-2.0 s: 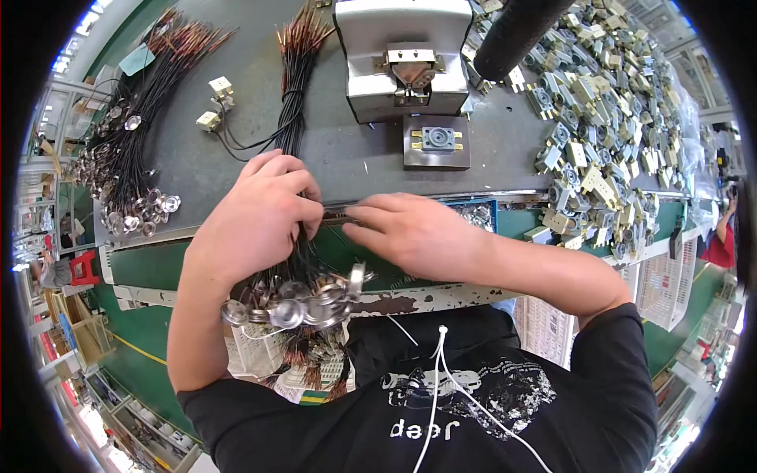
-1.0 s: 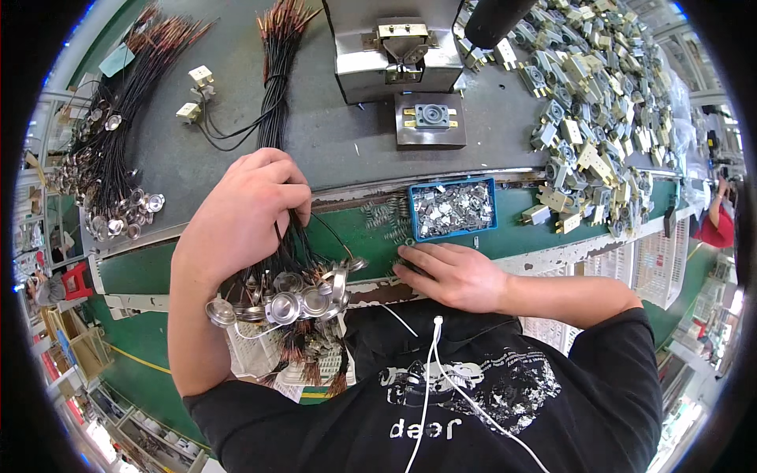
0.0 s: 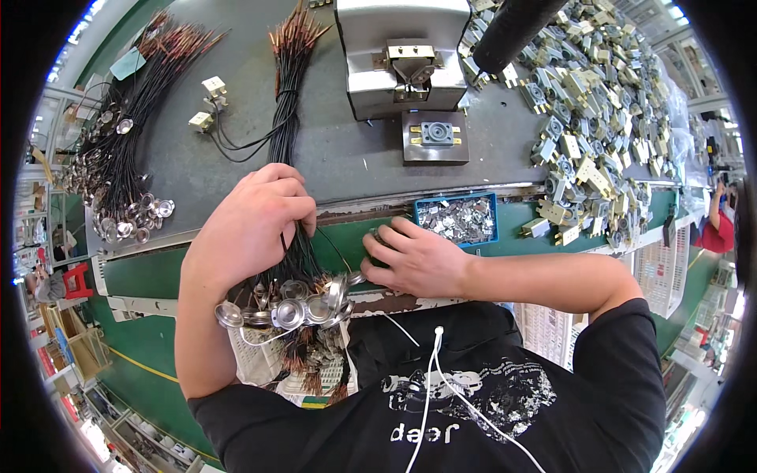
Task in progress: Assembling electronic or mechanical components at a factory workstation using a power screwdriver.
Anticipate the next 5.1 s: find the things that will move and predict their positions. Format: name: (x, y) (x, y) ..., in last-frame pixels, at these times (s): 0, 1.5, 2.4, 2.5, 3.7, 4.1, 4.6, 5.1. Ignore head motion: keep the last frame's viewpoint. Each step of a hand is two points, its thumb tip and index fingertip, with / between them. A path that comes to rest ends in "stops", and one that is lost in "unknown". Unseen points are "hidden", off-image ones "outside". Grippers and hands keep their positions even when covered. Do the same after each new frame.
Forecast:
bunch of small coil springs: (378, 240) hidden (383, 134) (383, 134) (383, 134) (383, 134) (383, 134) (372, 139)
left hand: (283, 225)/(299, 226) (287, 224)/(301, 227) (291, 227)/(303, 228) (293, 226)/(304, 227) (295, 224)/(308, 225) (292, 224)/(310, 226) (295, 226)/(310, 227) (300, 225)/(315, 226)
right hand: (390, 278)/(369, 262) (382, 265)/(380, 256) (365, 232)/(347, 213) (366, 243)/(347, 227) (445, 296)/(407, 281) (441, 296)/(420, 281) (424, 268)/(404, 252) (416, 161)/(382, 137)

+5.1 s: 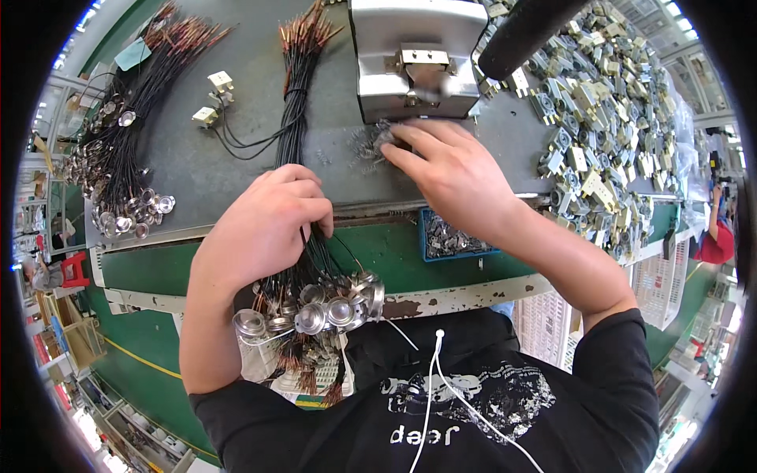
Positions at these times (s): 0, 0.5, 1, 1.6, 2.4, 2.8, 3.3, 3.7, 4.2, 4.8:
black capillary wire with metal disc: hidden hidden (399, 273) (431, 225) (465, 193) (474, 211) (492, 216) (506, 185) (491, 135) (484, 164)
left hand: (303, 228)/(318, 229) (304, 227)/(323, 228) (310, 215)/(332, 203) (325, 133)/(330, 121) (365, 131)/(357, 130) (435, 144)/(431, 137) (438, 151)/(427, 140) (425, 202)/(441, 182) (423, 182)/(428, 167) (427, 179)/(423, 170)
right hand: (422, 167)/(390, 143) (407, 240)/(403, 230) (399, 226)/(367, 182) (446, 241)/(437, 226) (459, 184)/(467, 177) (455, 226)/(454, 207) (464, 227)/(458, 209) (487, 203)/(478, 171) (491, 144)/(473, 114) (477, 183)/(465, 138)

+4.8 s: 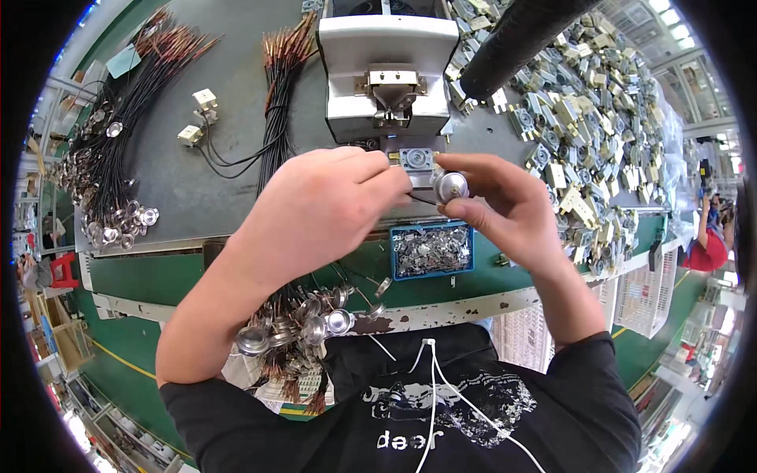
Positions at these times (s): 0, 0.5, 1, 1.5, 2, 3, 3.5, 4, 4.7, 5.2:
black power screwdriver: (520, 40) (520, 40) (520, 40) (591, 78) (529, 5) outside (519, 18) (546, 62) (545, 78) (594, 112)
black capillary wire with metal disc: (451, 187) (432, 207) (430, 144) (414, 160) stops
left hand: (392, 202)/(387, 193) (409, 221)/(386, 202) (412, 168)/(416, 136) (401, 172)/(411, 146) (409, 173)/(422, 151) (408, 175)/(420, 151) (407, 174)/(417, 151) (404, 173)/(408, 152) (404, 175)/(411, 152) (406, 187)/(413, 170)
right hand: (444, 206)/(433, 159) (438, 230)/(415, 193) (563, 33)/outside outside outside outside outside (472, 41)/(469, 34) (455, 65)/(474, 31) (491, 62)/(501, 49)

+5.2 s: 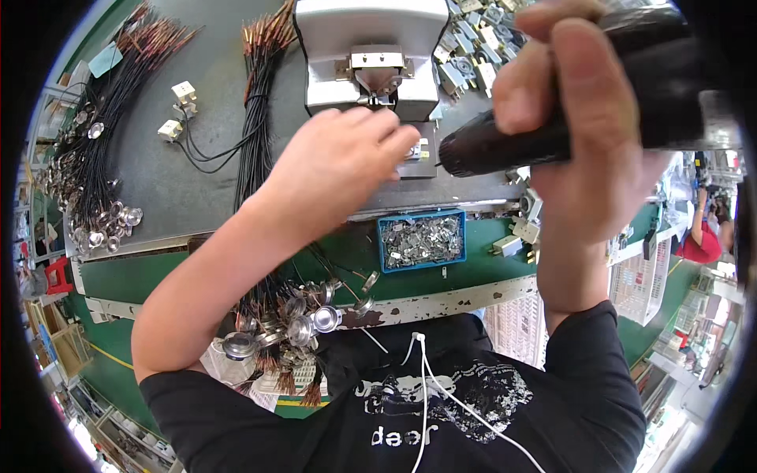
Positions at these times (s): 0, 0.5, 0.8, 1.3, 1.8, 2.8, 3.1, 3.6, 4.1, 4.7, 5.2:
black power screwdriver: (597, 101) (626, 67) outside outside outside outside outside (533, 38) (508, 34) (410, 14) (425, 23)
left hand: (392, 177)/(400, 159) (407, 251)/(410, 247) (409, 248)/(416, 240) (408, 246)/(424, 239) (417, 240)/(425, 230) (409, 231)/(418, 221) (360, 158)/(358, 149) (373, 170)/(370, 160) (373, 170)/(371, 161) (376, 162)/(359, 150) (384, 166)/(367, 146)

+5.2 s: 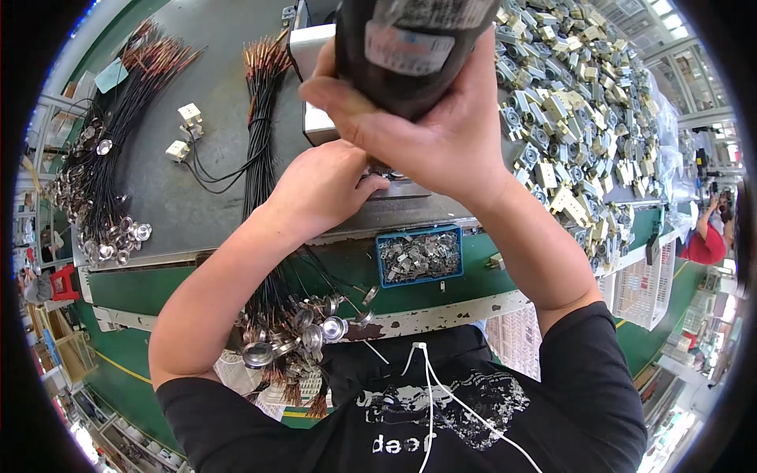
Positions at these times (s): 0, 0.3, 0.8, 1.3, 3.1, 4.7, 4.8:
black power screwdriver: (406, 50) (370, 63) (545, 35) (447, 49) stops
grey thermostat housing with brass terminals: (392, 174) (394, 182) (397, 195) (174, 87) (202, 100) stops
black capillary wire with metal disc: (395, 178) (395, 184) (395, 194) (177, 93) (202, 107) stops
black capillary wire with metal disc: hidden hidden hidden hidden (417, 237) (450, 214) (452, 214)
left hand: (382, 183)/(365, 163) (380, 181)/(374, 156) (383, 211)/(399, 185) (158, 88)/(143, 68) (303, 257)/(319, 236) (376, 172)/(382, 159) (381, 171)/(385, 159)
right hand: (316, 112)/outside (268, 121)/outside outside (520, 138)/(502, 127) (409, 241)/(385, 245) (425, 231)/(420, 202) (427, 235)/(422, 202)

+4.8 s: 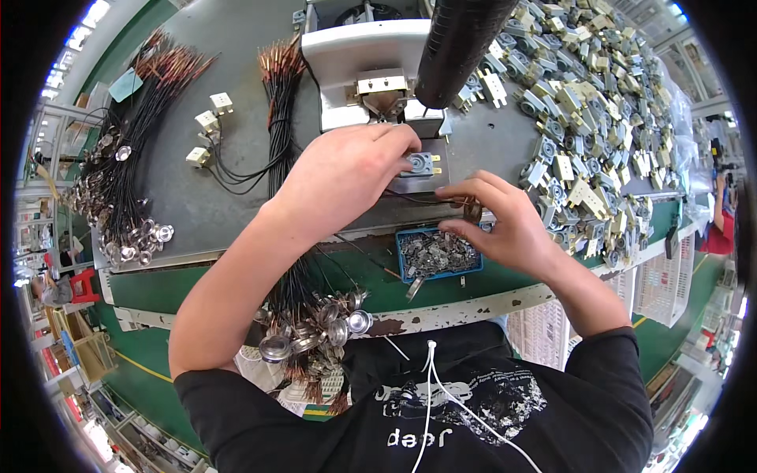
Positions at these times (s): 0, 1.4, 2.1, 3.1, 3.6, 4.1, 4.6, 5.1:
black power screwdriver: (459, 47) (459, 47) (459, 47) (459, 47) (459, 47) (550, 42) (518, 9) outside
black capillary wire with metal disc: (472, 209) (476, 196) (454, 155) (425, 198) (428, 154) (417, 165) stops
left hand: (401, 168)/(404, 156) (398, 167)/(405, 158) (398, 196)/(410, 181) (402, 215)/(381, 195) (412, 179)/(416, 151) (405, 178)/(418, 153) (404, 180)/(418, 153) (409, 179)/(424, 155)
right hand: (448, 231)/(443, 197) (480, 216)/(454, 206) (469, 160)/(451, 131) (435, 212)/(411, 186) (544, 28)/outside (546, 55)/outside outside outside

